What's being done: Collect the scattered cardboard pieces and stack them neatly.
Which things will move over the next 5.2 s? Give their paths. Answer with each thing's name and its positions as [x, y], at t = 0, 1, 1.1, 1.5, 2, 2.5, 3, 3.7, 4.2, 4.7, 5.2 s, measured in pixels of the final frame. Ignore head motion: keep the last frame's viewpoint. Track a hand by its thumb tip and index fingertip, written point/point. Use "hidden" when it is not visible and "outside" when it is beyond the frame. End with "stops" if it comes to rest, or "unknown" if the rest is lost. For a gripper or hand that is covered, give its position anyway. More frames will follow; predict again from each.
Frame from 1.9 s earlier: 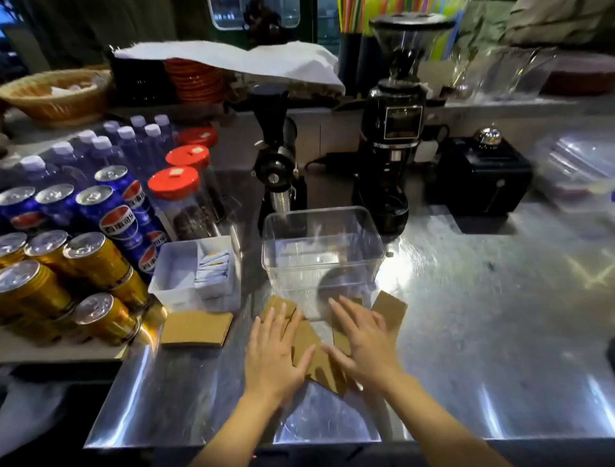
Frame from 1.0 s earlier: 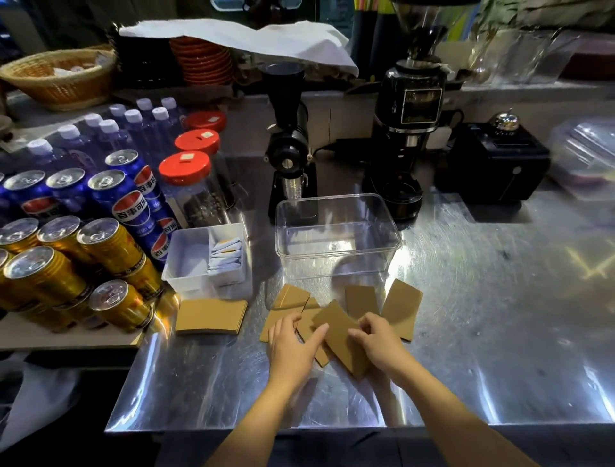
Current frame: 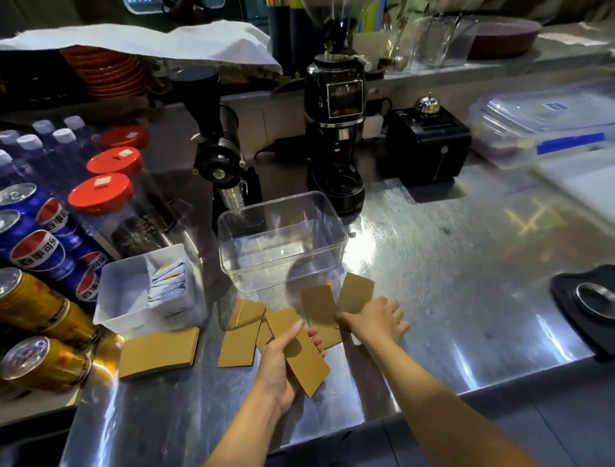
brown cardboard sleeve: [298, 351] [274, 350] [268, 351] [259, 359] [253, 350] [233, 355] [229, 355] [239, 350] [204, 363] [181, 380] [180, 379]
brown cardboard sleeve: [354, 299] [277, 348] [272, 349] [260, 358] [255, 350] hidden hidden hidden hidden hidden hidden
brown cardboard sleeve: [320, 314] [320, 314] [320, 314] [318, 317] [304, 313] [232, 351] [225, 355] hidden hidden hidden hidden
brown cardboard sleeve: [266, 337] [266, 337] [266, 337] [266, 337] [266, 337] [263, 338] [260, 338] [236, 325] [174, 363] [137, 383] [132, 383]
brown cardboard sleeve: [241, 333] [241, 333] [241, 333] [241, 333] [241, 333] [241, 333] [241, 333] [241, 333] [241, 333] [222, 324] [223, 322]
left hand: [305, 323]/[317, 332] [287, 328]/[299, 324] [280, 330]/[290, 324] [267, 330]/[274, 326] [259, 322]/[266, 318] [244, 334]/[258, 322] [233, 333]/[222, 316] [247, 314]/[266, 312] [205, 337]/[195, 321] [178, 347]/[178, 332] [180, 347]/[173, 333]
right hand: [337, 310]/[379, 305] [293, 341]/[290, 335] [300, 327]/[302, 326] [313, 341]/[341, 319] [314, 315]/[322, 305] [253, 347]/[261, 340] [266, 368]/[297, 329] [268, 328]/[275, 319] [252, 333]/[263, 330] [233, 346]/[254, 306] [224, 341]/[258, 310]

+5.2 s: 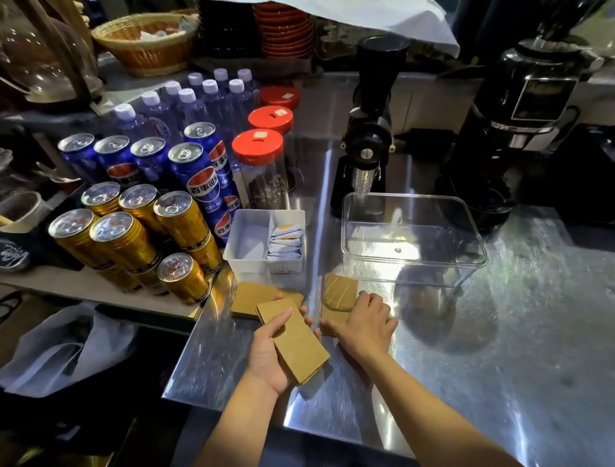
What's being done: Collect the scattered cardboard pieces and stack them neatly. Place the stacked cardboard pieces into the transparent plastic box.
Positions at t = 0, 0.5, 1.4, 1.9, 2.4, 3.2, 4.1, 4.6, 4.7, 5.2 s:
brown cardboard sleeve: [293, 340] [306, 337] [360, 352] [392, 327] [391, 332] [394, 333] [385, 341] [393, 342] [392, 343] [359, 318]
brown cardboard sleeve: [293, 340] [307, 337] hidden hidden hidden hidden hidden hidden hidden hidden
brown cardboard sleeve: [338, 302] [353, 309] [364, 353] hidden hidden hidden hidden hidden hidden hidden
left hand: [297, 311]/[292, 295] [311, 309]/[305, 293] [377, 348]/[368, 316] [378, 345]/[379, 333] [375, 333]/[373, 320] [374, 309]/[380, 319] [360, 345]/[357, 331] [360, 348]/[357, 334] [360, 347]/[357, 333] [327, 318]/[324, 300]
right hand: [323, 317]/[360, 299] [363, 319]/[367, 312] [381, 325]/[381, 303] [409, 324]/[414, 309] [409, 340]/[417, 320] [422, 313]/[413, 324] [419, 325]/[416, 340] [420, 354]/[428, 326] [424, 355]/[424, 334] [393, 325]/[400, 310]

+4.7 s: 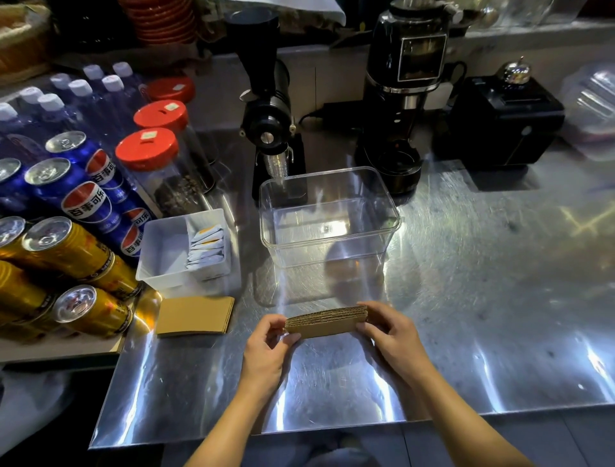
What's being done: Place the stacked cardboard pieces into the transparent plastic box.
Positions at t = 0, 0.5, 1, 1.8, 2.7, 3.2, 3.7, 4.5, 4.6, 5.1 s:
brown cardboard sleeve: [327, 323] [288, 308] [197, 306] [230, 309] [329, 312] [329, 314] [324, 316] [330, 312] [332, 303] [331, 196]
stack of brown cardboard sleeves: [194, 316] [194, 316] [194, 316] [229, 317] [329, 312] [329, 314] [324, 316] [330, 312] [332, 303] [333, 194]
left hand: [298, 335]/[291, 323] [258, 316]/[250, 298] [159, 306]/[156, 297] [223, 322]/[218, 311] [301, 291]/[314, 294] [300, 293]/[315, 299] [313, 332]/[299, 304] [307, 326]/[303, 302] [308, 314]/[303, 293] [306, 197]/[307, 182]
right hand: [358, 326]/[353, 307] [324, 305]/[325, 290] [227, 307]/[233, 298] [242, 321]/[242, 310] [352, 287]/[342, 299] [354, 286]/[344, 298] [356, 286]/[346, 300] [360, 318]/[358, 295] [361, 303]/[361, 285] [361, 192]/[358, 182]

